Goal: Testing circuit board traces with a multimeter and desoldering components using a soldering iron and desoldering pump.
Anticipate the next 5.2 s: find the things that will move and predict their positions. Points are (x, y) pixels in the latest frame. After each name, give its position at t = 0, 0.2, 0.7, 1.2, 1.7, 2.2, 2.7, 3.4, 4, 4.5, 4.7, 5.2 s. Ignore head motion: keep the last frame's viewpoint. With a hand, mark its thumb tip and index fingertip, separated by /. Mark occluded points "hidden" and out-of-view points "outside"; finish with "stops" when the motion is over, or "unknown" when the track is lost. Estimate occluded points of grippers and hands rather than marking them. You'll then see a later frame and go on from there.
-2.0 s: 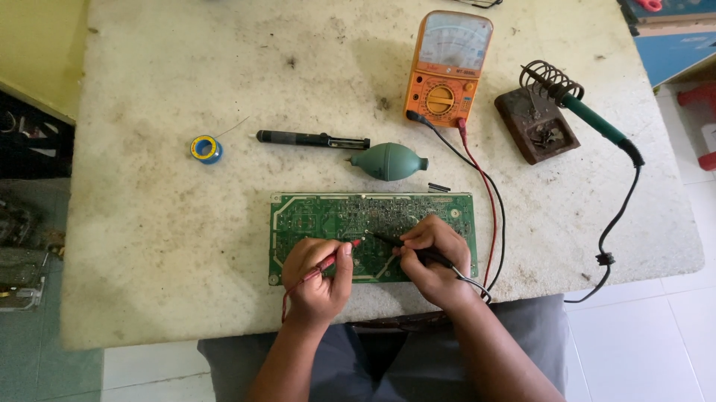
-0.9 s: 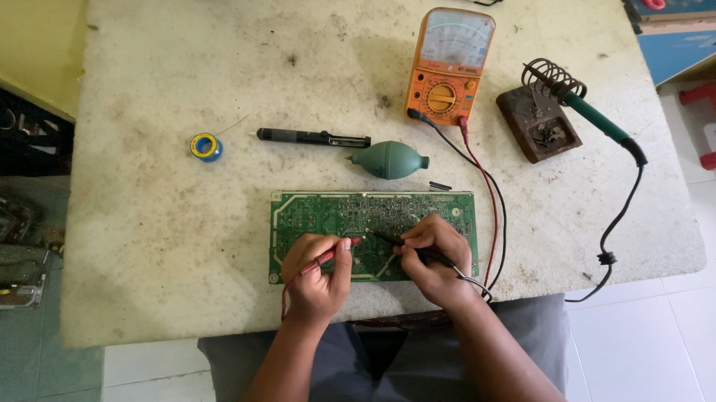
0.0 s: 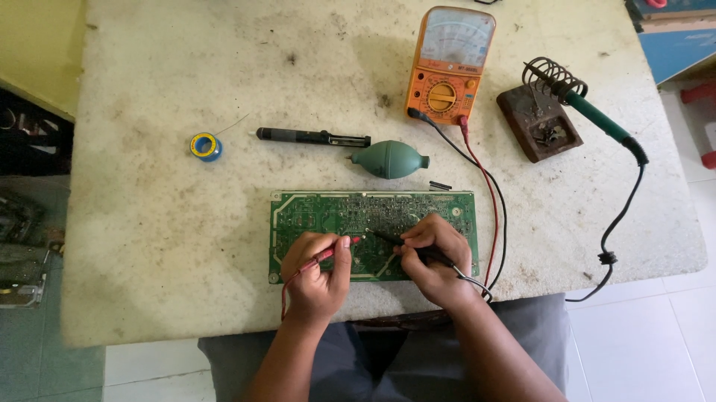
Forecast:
red multimeter probe: (328, 252) (328, 252) (323, 245) (321, 243) (323, 241) (410, 231) (408, 213) stops
black multimeter probe: (409, 246) (410, 246) (412, 245) (423, 244) (500, 214) (494, 218) (484, 216) (479, 225) stops
left hand: (344, 238)/(344, 240) (343, 237)/(344, 239) (338, 231)/(339, 235) (336, 228)/(337, 234) (340, 226)/(342, 229) (423, 224)/(420, 214) (429, 208)/(425, 197) stops
right hand: (406, 244)/(412, 245) (405, 243)/(413, 245) (406, 243)/(412, 244) (421, 245)/(430, 245) (500, 216)/(508, 220) (491, 219)/(500, 224) (481, 218)/(490, 222) (476, 220)/(481, 225) stops

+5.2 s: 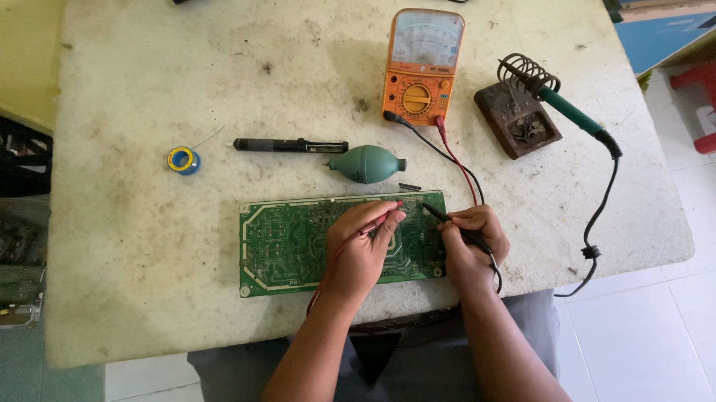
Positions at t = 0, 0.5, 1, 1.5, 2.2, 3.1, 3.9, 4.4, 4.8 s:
red multimeter probe: (376, 222) (375, 223) (376, 223) (376, 224) (112, 252) (148, 235) stops
black multimeter probe: (454, 224) (455, 226) (455, 226) (454, 226) (542, 211) (544, 200) (528, 205) (535, 206) (534, 206)
black desoldering pump: (290, 145) (290, 145) (290, 145) (290, 145) (290, 145) (290, 145) (296, 145) (268, 120) (250, 100)
left hand: (402, 213)/(398, 203) (401, 213)/(399, 203) (402, 213)/(399, 203) (402, 213)/(400, 205) (144, 226)/(142, 223) (180, 214)/(186, 218) (256, 168)/(250, 149) (266, 111)/(270, 114) (247, 98)/(202, 65)
right hand: (452, 221)/(456, 224) (454, 222)/(458, 226) (454, 222)/(457, 224) (453, 223)/(457, 226) (543, 216)/(548, 214) (537, 194)/(547, 198) (512, 199)/(511, 224) (523, 205)/(514, 227) (522, 205)/(513, 225)

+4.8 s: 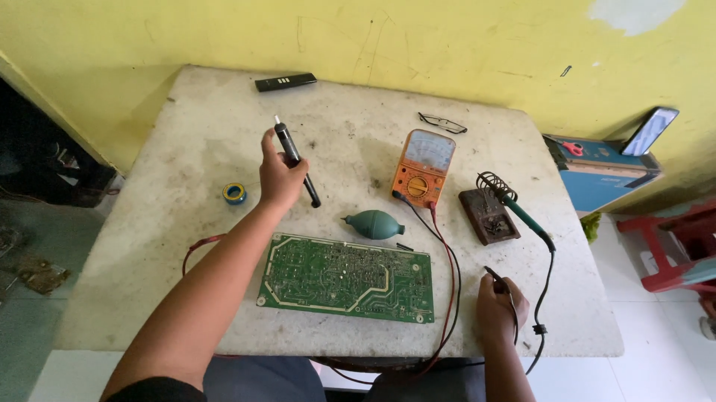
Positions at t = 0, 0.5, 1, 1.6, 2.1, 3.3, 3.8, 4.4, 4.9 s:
black desoldering pump: (298, 164) (308, 176) (297, 187) (286, 197) (279, 194) (252, 195) (223, 254) (258, 299) (266, 308)
teal-handled soldering iron: (519, 211) (519, 211) (519, 211) (519, 211) (519, 211) (519, 211) (518, 210) (580, 246) (468, 338)
left hand: (304, 161)/(281, 134) (302, 153)/(313, 148) (316, 179)/(321, 193) (260, 173)/(296, 204) (264, 169)/(289, 194) (257, 178)/(260, 184) (216, 244)/(216, 243) (239, 283)/(247, 282) (258, 291)/(270, 291)
right hand: (489, 278)/(482, 294) (489, 278)/(484, 295) (487, 278)/(483, 295) (487, 277)/(483, 293) (487, 276)/(483, 294) (470, 299)/(473, 282) (534, 213)/(528, 217) (631, 268)/(613, 259) (503, 346)/(485, 332)

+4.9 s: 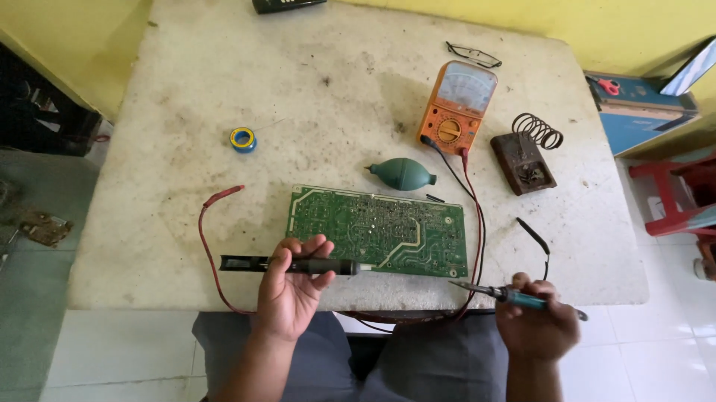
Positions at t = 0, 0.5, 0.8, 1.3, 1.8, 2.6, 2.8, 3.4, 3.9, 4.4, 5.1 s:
black desoldering pump: (291, 265) (313, 285) (302, 288) (300, 224) (318, 239) (318, 240) (318, 239) (319, 238) (319, 239) (303, 233) (225, 289)
teal-handled soldering iron: (517, 297) (492, 277) (493, 274) (465, 226) (470, 249) (468, 250) (467, 250) (467, 249) (466, 249) (486, 242) (497, 236)
left hand: (286, 250)/(298, 250) (332, 277)/(331, 274) (314, 288)/(310, 280) (314, 221)/(305, 217) (339, 242)/(325, 229) (334, 239)/(325, 231) (335, 239)/(326, 231) (337, 238)/(328, 231) (336, 238)/(328, 231) (303, 226)/(306, 226) (184, 316)/(240, 305)
right hand: (553, 305)/(538, 292) (498, 280)/(492, 271) (498, 278)/(497, 268) (460, 230)/(472, 223) (463, 254)/(474, 252) (457, 252)/(466, 252) (457, 254)/(467, 253) (456, 252)/(466, 251) (456, 253)/(466, 251) (484, 249)/(491, 244) (497, 240)/(499, 235)

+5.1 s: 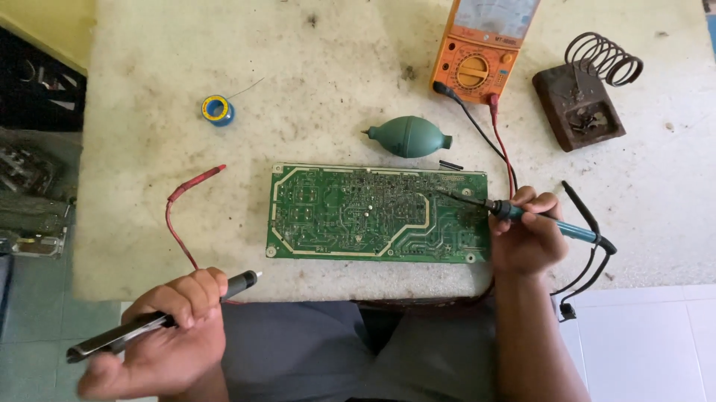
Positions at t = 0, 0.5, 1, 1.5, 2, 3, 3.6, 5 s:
black desoldering pump: (163, 317) (179, 309) (143, 312) (280, 245) (321, 219) (328, 214) (179, 302) (254, 301)
teal-handled soldering iron: (526, 217) (525, 214) (524, 216) (504, 227) (502, 226) (502, 227) (517, 221) (517, 221)
left hand: (100, 364)/(190, 329) (171, 320)/(201, 306) (168, 294)/(168, 289) (274, 244)/(279, 233) (331, 213)/(330, 209) (338, 208)/(336, 205) (209, 287)/(203, 278) (249, 310)/(280, 292)
right hand: (526, 219)/(529, 214) (525, 219)/(530, 213) (522, 218)/(526, 214) (494, 228)/(502, 224) (487, 229)/(498, 225) (487, 228)/(496, 224) (512, 222)/(517, 218) (513, 223)/(515, 218)

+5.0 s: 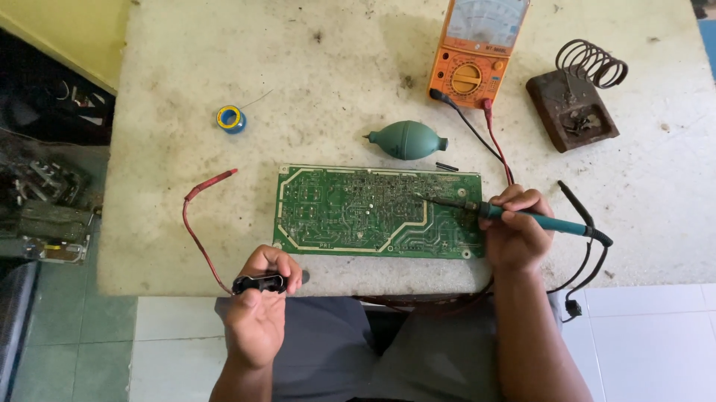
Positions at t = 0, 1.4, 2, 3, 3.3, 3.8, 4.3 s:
black desoldering pump: (260, 285) (231, 281) (321, 219) (303, 227) (238, 266) (238, 310) (231, 307)
teal-handled soldering iron: (510, 216) (498, 226) (494, 229) (496, 227) (513, 216) stops
left hand: (255, 291)/(284, 280) (243, 279)/(238, 268) (330, 217)/(323, 212) (305, 213)/(308, 215) (217, 277)/(254, 272) (185, 375)/(253, 328) (209, 340)/(247, 297)
right hand: (507, 218)/(508, 213) (485, 225)/(490, 223) (477, 229)/(487, 227) (482, 227)/(491, 224) (511, 214)/(516, 213) stops

